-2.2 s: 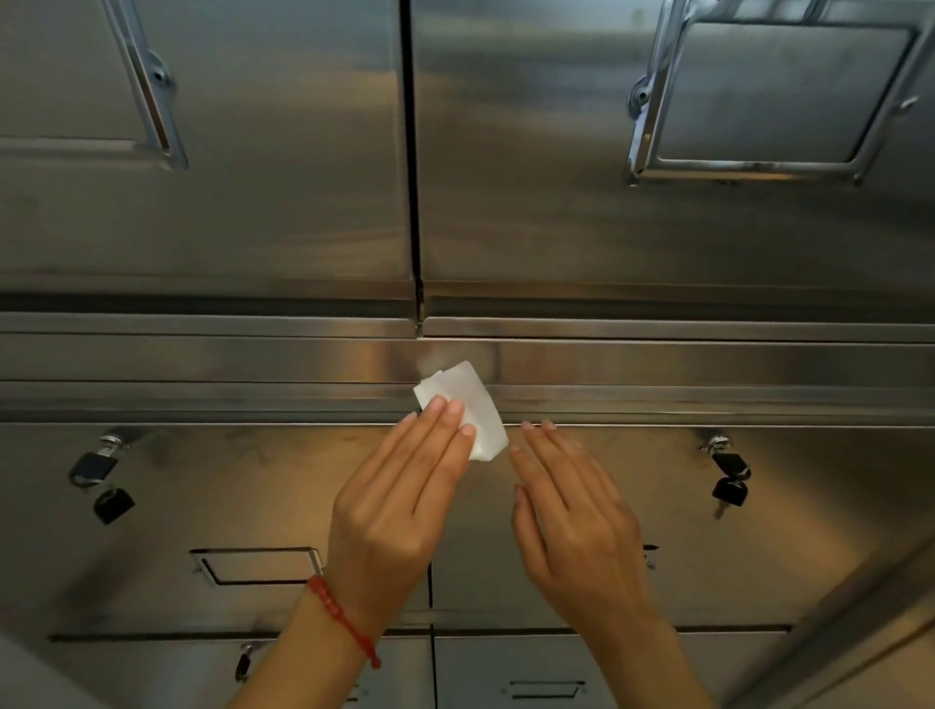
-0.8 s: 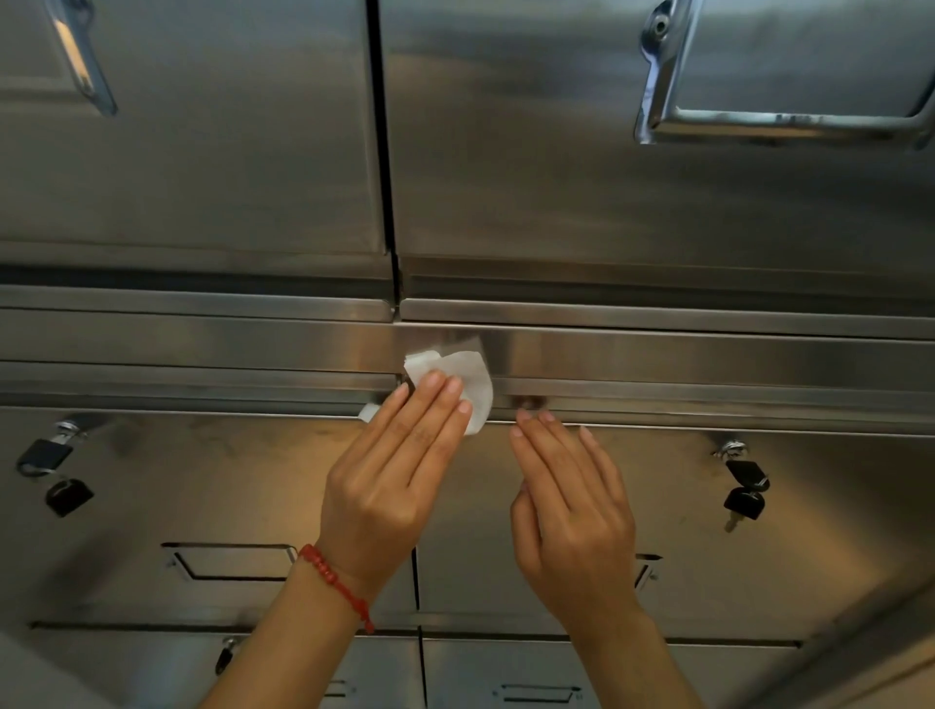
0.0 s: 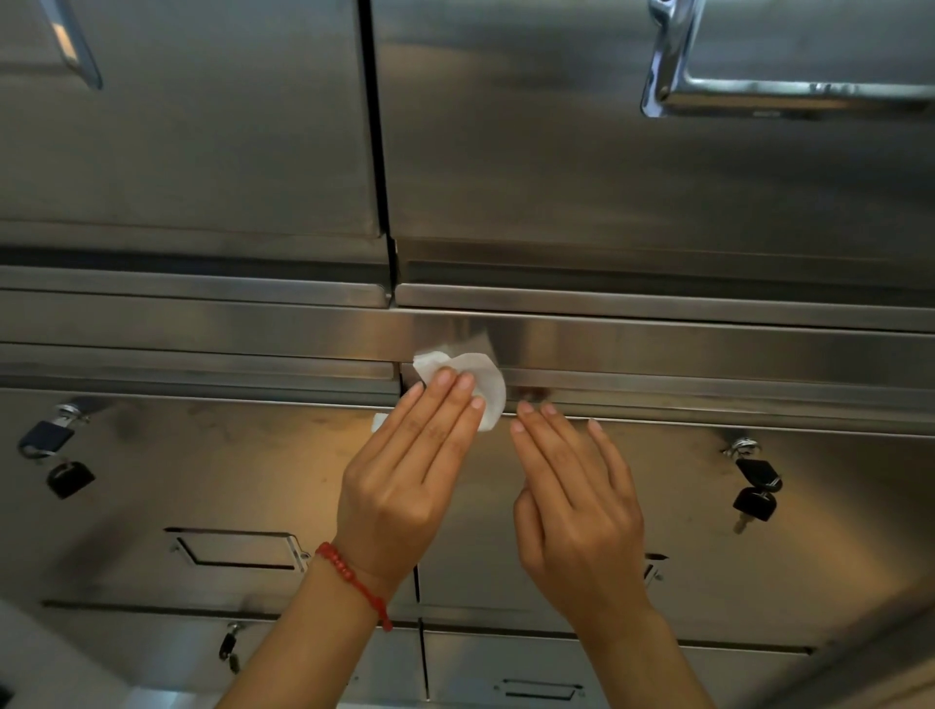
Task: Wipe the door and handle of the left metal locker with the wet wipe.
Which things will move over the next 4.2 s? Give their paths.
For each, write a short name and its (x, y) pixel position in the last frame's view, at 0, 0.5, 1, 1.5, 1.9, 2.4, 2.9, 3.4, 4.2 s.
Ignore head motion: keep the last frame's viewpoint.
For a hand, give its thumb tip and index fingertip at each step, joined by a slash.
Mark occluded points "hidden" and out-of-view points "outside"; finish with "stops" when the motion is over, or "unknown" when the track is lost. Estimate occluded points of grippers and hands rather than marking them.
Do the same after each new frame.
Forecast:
white wet wipe: (460, 389) (462, 388) (465, 393) (475, 394) (473, 393) (493, 394) (507, 395) (516, 396) (470, 393)
left hand: (459, 425)/(472, 389) (458, 422)/(469, 386) (461, 423)/(472, 389) (471, 422)/(481, 390) (470, 418)/(479, 386) (489, 421)/(499, 389) (504, 420)/(511, 388) (512, 421)/(522, 389) (470, 422)/(472, 387)
right hand: (542, 464)/(522, 412) (543, 466)/(522, 413) (569, 462)/(549, 405) (564, 466)/(551, 404) (561, 467)/(548, 406) (572, 460)/(575, 409) (572, 462)/(574, 409) stops

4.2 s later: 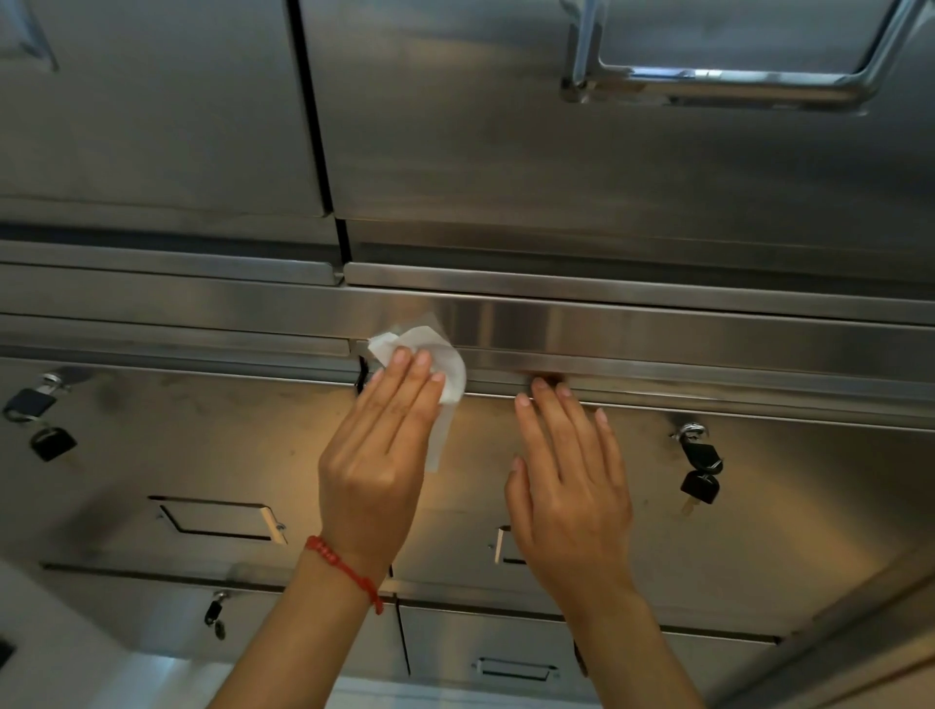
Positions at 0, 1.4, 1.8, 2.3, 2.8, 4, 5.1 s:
white wet wipe: (424, 371) (477, 376) (508, 380) (530, 382) (540, 380) (548, 382) (549, 385)
left hand: (422, 399)/(425, 365) (468, 406)/(480, 371) (499, 407)/(509, 372) (523, 410)/(533, 375) (536, 408)/(546, 375) (546, 418)/(552, 378) (547, 417)/(553, 377)
right hand: (528, 442)/(530, 390) (578, 453)/(577, 400) (595, 460)/(593, 402) (604, 460)/(597, 403) (609, 460)/(600, 403) (663, 458)/(663, 407) (785, 466)/(800, 411)

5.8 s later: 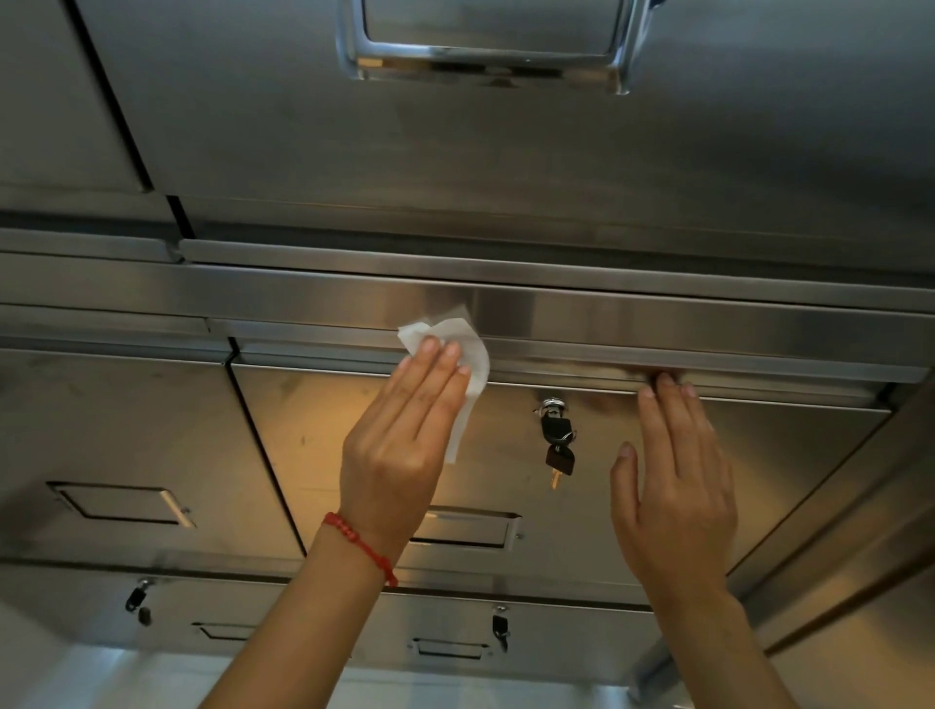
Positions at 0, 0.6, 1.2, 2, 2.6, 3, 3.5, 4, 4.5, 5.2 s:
white wet wipe: (449, 365) (471, 367) (463, 370) (500, 369) (519, 371) (536, 363) (553, 364) (565, 364) (578, 367) (564, 367)
left hand: (449, 399)/(453, 358) (465, 411)/(474, 365) (460, 416)/(468, 369) (497, 416)/(505, 369) (508, 412)/(521, 370) (532, 403)/(542, 367) (552, 395)/(557, 364) (557, 400)/(573, 370) (568, 398)/(583, 370) (556, 401)/(572, 371)

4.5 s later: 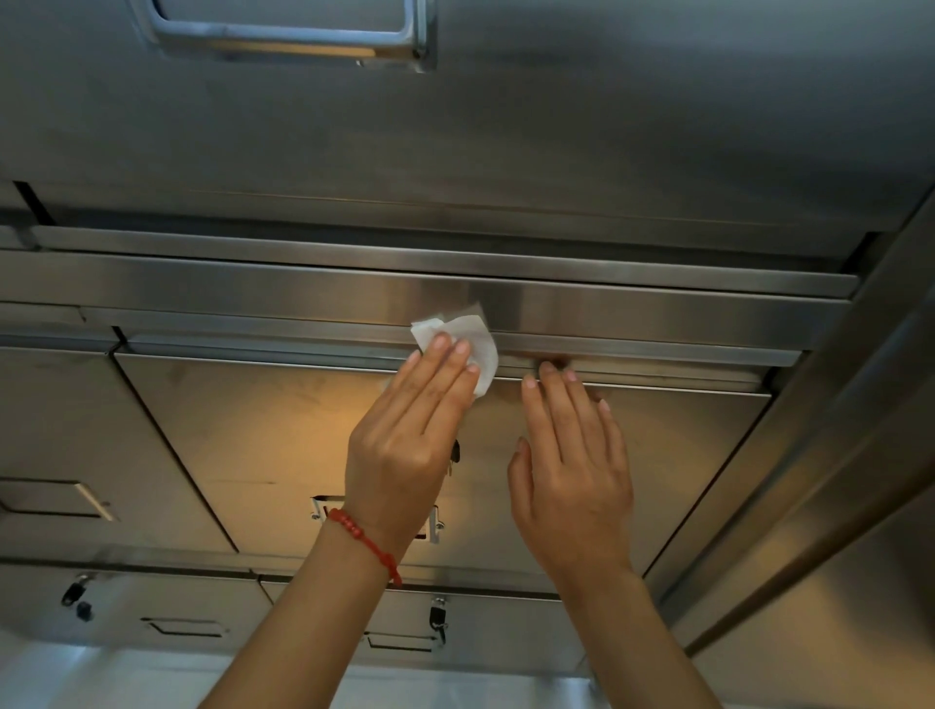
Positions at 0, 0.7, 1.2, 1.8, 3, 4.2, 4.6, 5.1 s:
white wet wipe: (457, 354) (446, 354) (447, 354) (496, 357) (535, 360) (568, 361) (593, 364) (604, 363)
left hand: (449, 385)/(463, 356) (439, 388)/(452, 357) (439, 395)/(454, 360) (486, 400)/(508, 362) (524, 405)/(544, 368) (559, 402)/(580, 368) (578, 402)/(605, 368) (590, 405)/(617, 368)
right hand: (536, 429)/(538, 375) (536, 430)/(539, 374) (536, 432)/(537, 374) (598, 444)/(605, 384) (707, 443)/(704, 384) (707, 449)/(703, 386) stops

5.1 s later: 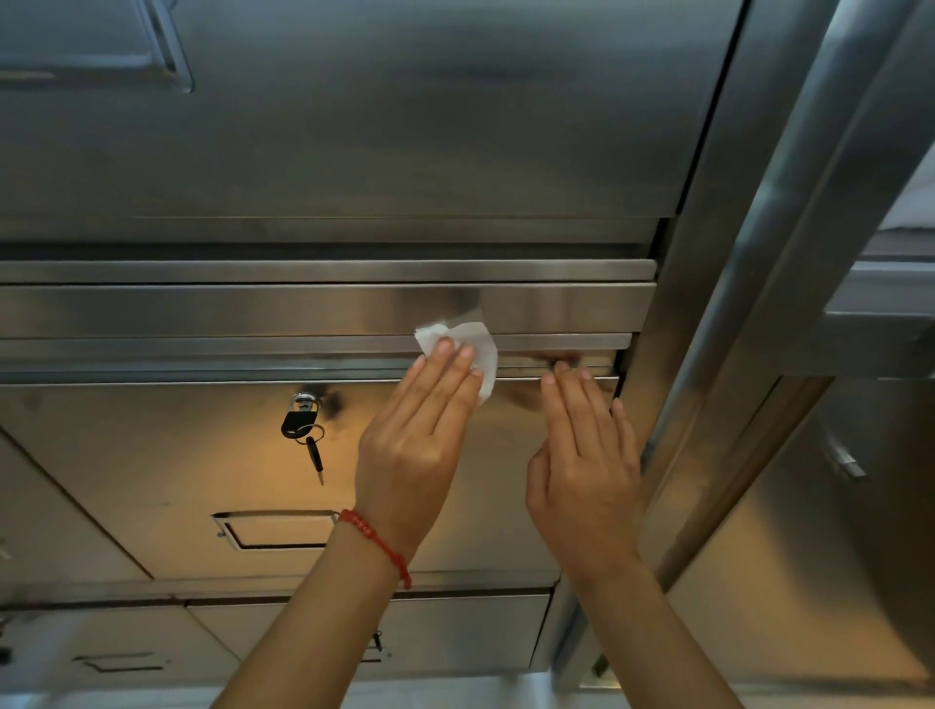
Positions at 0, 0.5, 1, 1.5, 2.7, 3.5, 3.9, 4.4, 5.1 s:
white wet wipe: (459, 358) (480, 358) (486, 359) (484, 359) (376, 360) (281, 413) (83, 404) outside outside
left hand: (452, 400)/(469, 363) (475, 400)/(490, 365) (478, 400)/(493, 366) (472, 400)/(489, 366) (372, 412)/(380, 369) (282, 448)/(284, 411) (82, 463)/(87, 417) outside outside
right hand: (563, 434)/(557, 372) (562, 434)/(557, 372) (561, 432)/(556, 372) (559, 432)/(556, 371) (556, 442)/(556, 375) (442, 450)/(436, 377) (245, 453)/(248, 374) outside outside

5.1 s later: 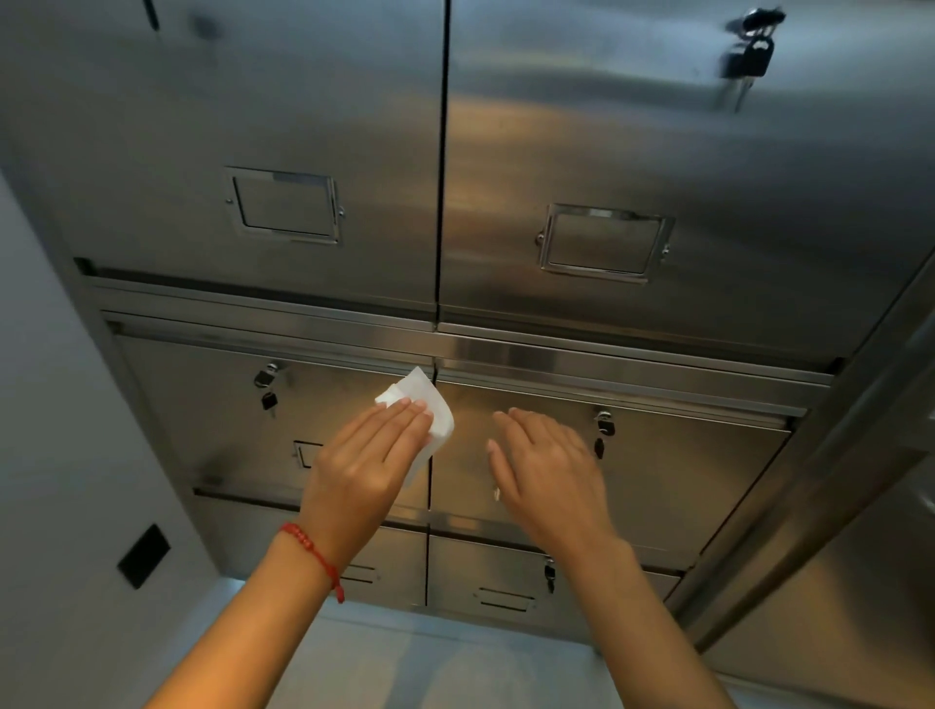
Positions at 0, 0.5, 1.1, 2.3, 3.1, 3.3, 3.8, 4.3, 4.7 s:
white wet wipe: (418, 411) (313, 394) (258, 375) (359, 355) (380, 360) (376, 360) (361, 358) stops
left hand: (407, 474)/(420, 422) (302, 450)/(310, 401) (254, 411)/(257, 376) (356, 381)/(360, 361) (379, 377)/(385, 363) (375, 377)/(381, 362) (357, 376)/(366, 361) stops
right hand: (492, 447)/(501, 424) (379, 420)/(391, 398) (314, 395)/(326, 374) (388, 387)/(401, 378) (403, 399)/(409, 373) (404, 402)/(409, 373) (405, 410)/(410, 375) stops

